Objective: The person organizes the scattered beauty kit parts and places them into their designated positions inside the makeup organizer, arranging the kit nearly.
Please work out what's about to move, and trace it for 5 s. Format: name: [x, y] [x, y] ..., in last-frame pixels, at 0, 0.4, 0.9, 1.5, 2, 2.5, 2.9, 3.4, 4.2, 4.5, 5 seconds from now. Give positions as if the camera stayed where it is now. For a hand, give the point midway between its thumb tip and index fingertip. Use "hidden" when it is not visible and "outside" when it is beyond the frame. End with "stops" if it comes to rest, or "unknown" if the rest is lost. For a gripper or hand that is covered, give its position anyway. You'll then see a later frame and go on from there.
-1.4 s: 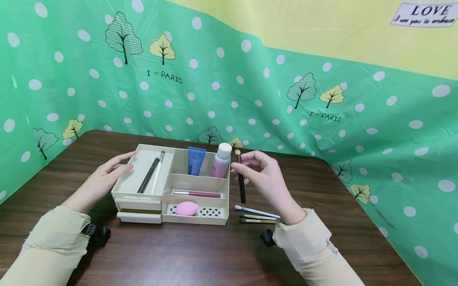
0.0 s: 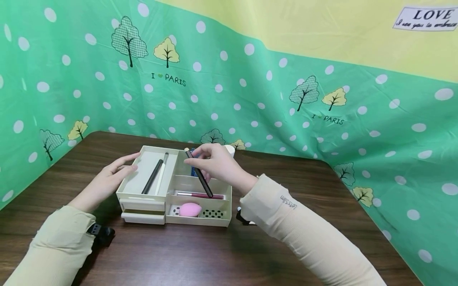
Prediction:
black makeup brush with tan tip: [200, 174] [187, 173] [173, 174] [167, 175] stops
right hand: [194, 162] [182, 160] [171, 156] [168, 157] [168, 161] [168, 162] [174, 171] [184, 180] [197, 191] [200, 193] [210, 189]

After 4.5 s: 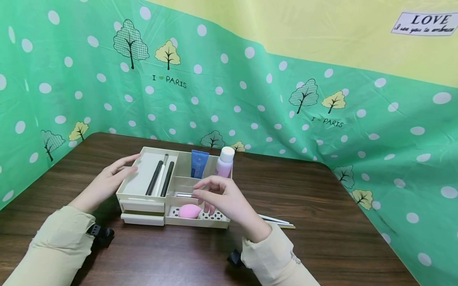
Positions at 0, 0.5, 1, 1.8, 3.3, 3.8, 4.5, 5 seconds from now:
right hand: [200, 194] [210, 190] [220, 187] [237, 179] [258, 181] [260, 193] [263, 216] [263, 218]

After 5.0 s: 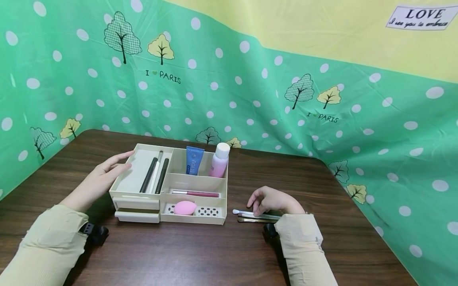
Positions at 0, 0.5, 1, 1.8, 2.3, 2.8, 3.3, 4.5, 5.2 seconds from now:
white and pale blue makeup brush: [256, 214] [256, 215] [257, 214] [256, 215] [256, 217] [257, 214] [256, 209] [250, 193] [247, 189]
right hand: [259, 214] [259, 216] [259, 216] [259, 216] [260, 219] [261, 218] [259, 212] [253, 195] [249, 189]

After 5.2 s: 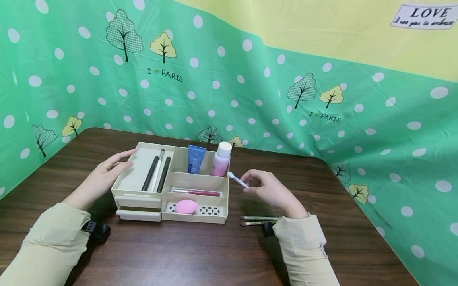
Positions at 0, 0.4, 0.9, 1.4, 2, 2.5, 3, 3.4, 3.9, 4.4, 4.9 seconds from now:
white and pale blue makeup brush: [248, 188] [246, 189] [239, 194] [237, 188] [235, 187] [231, 186] [223, 181] [215, 175] [207, 171] [194, 169] [194, 172]
right hand: [251, 188] [247, 190] [241, 195] [239, 190] [236, 183] [232, 176] [225, 169] [219, 161] [209, 159] [196, 157] [196, 160]

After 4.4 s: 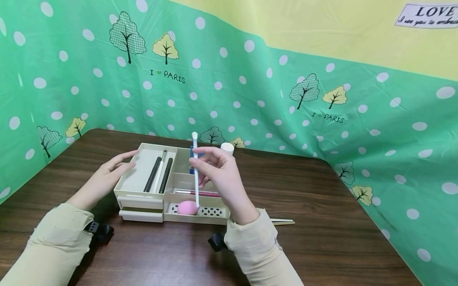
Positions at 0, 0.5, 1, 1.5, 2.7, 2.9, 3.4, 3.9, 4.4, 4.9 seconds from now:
white and pale blue makeup brush: [196, 170] [196, 173] [192, 176] [188, 180] [180, 192] [173, 197] [179, 191] [179, 188] [175, 181] [171, 175]
right hand: [198, 158] [197, 161] [193, 165] [188, 170] [178, 185] [173, 190] [181, 183] [180, 179] [177, 172] [173, 165]

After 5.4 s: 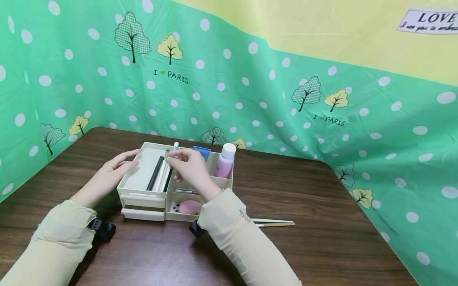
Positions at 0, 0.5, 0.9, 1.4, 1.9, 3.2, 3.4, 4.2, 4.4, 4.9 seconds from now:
white and pale blue makeup brush: [168, 168] [164, 167] [146, 166] stops
right hand: [172, 159] [167, 156] [169, 157] [176, 158] [192, 166] [250, 190] [254, 198] [266, 211] [266, 212] [270, 220]

